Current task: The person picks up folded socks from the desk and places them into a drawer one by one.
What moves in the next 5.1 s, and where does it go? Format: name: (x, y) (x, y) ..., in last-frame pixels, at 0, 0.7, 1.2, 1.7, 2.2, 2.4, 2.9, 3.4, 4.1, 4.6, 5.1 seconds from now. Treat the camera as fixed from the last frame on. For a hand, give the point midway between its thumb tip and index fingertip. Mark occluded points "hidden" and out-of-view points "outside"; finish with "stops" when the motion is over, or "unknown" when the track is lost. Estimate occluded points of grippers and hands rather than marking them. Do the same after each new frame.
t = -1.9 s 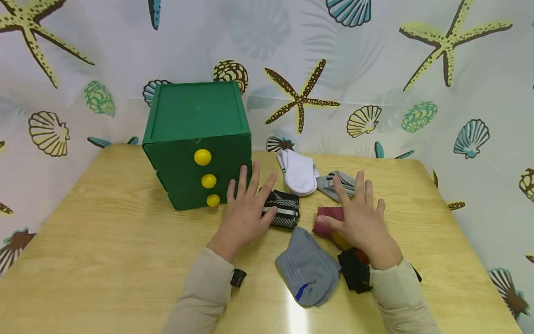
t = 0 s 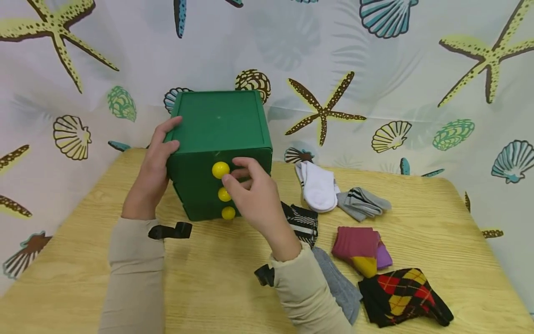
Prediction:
green drawer with yellow knob: (217, 167) (220, 168) (220, 171) (219, 175) (218, 177) (218, 178) (217, 184) (216, 189) stops
right hand: (219, 169) (210, 169) (210, 174) (209, 181) (209, 187) (208, 189) (207, 200) (206, 213) (210, 224) (266, 201) (354, 176)

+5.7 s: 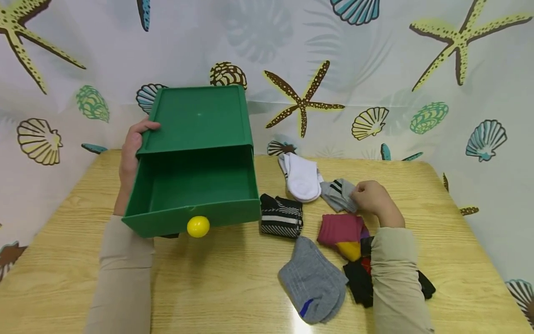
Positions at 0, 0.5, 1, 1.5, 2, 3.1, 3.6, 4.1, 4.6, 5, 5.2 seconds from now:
light gray socks with black stripes: (341, 195) (341, 195) (357, 168) (366, 150) (338, 158) (215, 172) (194, 191) (190, 192) (176, 197) (177, 196) (181, 195)
right hand: (333, 194) (331, 195) (342, 165) (356, 143) (335, 136) (211, 153) (192, 175) (193, 181) (170, 214) (165, 213) (190, 187)

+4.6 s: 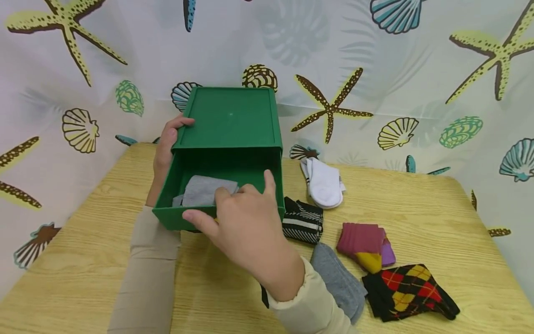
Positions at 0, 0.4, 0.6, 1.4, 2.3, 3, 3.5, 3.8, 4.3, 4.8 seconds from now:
black and white patterned socks: (303, 221) (303, 221) (302, 221) (300, 222) (301, 220) (332, 155) (371, 137) (375, 140) (389, 140) (395, 133)
right hand: (203, 208) (198, 207) (224, 184) (283, 198) (286, 199) (326, 150) (347, 146) (353, 143) (359, 143) (363, 138)

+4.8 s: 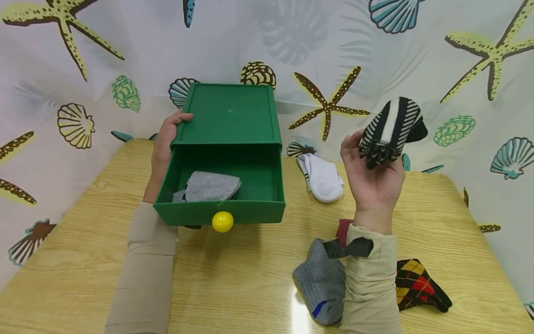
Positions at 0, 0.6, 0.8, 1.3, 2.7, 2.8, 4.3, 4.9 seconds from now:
black and white patterned socks: (391, 131) (304, 138) (274, 144) (254, 158) (246, 177) (245, 176) (244, 173) (255, 173)
right hand: (360, 136) (301, 134) (269, 138) (245, 153) (242, 163) (242, 163) (219, 196) (207, 202)

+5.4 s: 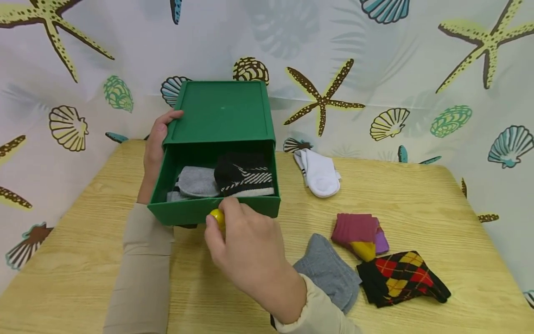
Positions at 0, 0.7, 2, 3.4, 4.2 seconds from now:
green drawer with yellow knob: (216, 184) (219, 181) (221, 175) (222, 169) (224, 157)
right hand: (206, 212) (208, 206) (214, 195) (210, 181) (211, 162)

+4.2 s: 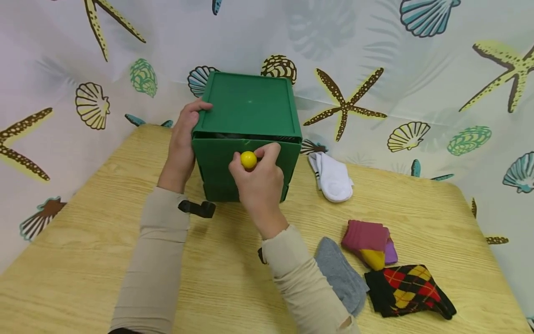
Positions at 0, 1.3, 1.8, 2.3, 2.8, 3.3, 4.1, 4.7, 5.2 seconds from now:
green drawer with yellow knob: (229, 176) (249, 173) (253, 179) (254, 185) (253, 187) (253, 187) (253, 189) (255, 191) (255, 195)
left hand: (199, 117) (208, 117) stops
right hand: (235, 156) (234, 176) (238, 182) (240, 199) (241, 202) (242, 203) (242, 204) (242, 209) (242, 215)

